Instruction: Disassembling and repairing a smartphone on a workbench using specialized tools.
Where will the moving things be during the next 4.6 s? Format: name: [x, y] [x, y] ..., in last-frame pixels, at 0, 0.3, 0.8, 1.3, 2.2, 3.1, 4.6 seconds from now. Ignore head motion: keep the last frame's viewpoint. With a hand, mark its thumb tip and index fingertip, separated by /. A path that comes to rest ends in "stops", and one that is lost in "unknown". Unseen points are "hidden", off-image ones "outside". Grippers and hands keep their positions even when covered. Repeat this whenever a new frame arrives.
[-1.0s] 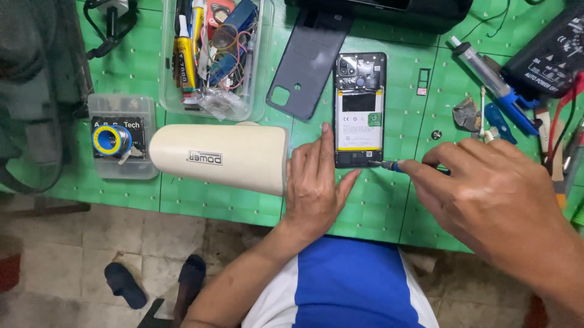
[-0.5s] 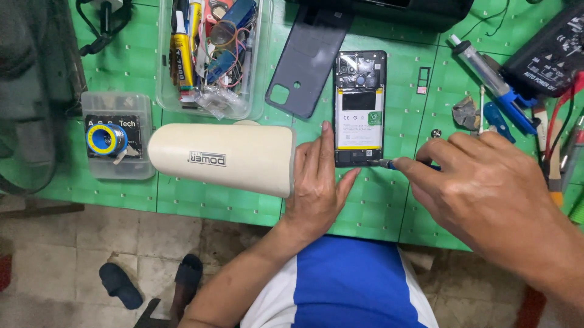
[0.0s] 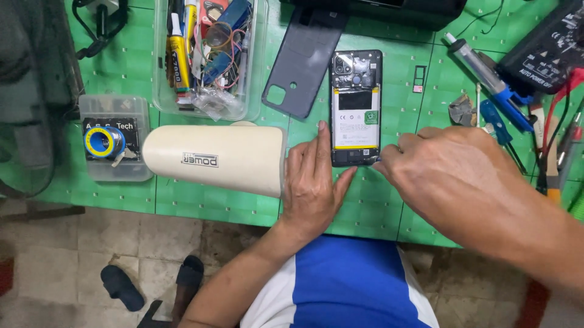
right hand: [408, 169]/[411, 173] [414, 162]/[409, 166] [396, 171]/[401, 155] [422, 156]/[407, 161] [421, 161]/[400, 156] [422, 163]/[399, 157] [411, 168]/[396, 169]

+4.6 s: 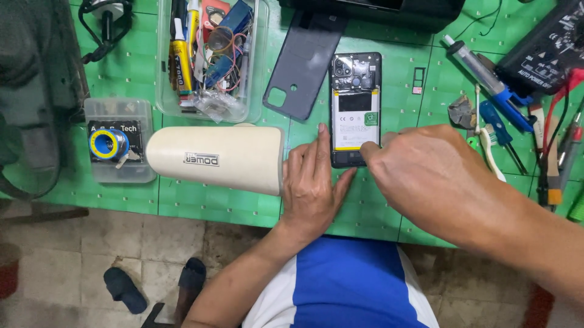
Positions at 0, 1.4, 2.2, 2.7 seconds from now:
small blue precision screwdriver: hidden [464, 171] [440, 143] [433, 143]
right hand: [409, 169]/[395, 169] [460, 177]/[467, 162] [442, 144]/[436, 130] [441, 136]/[435, 135]

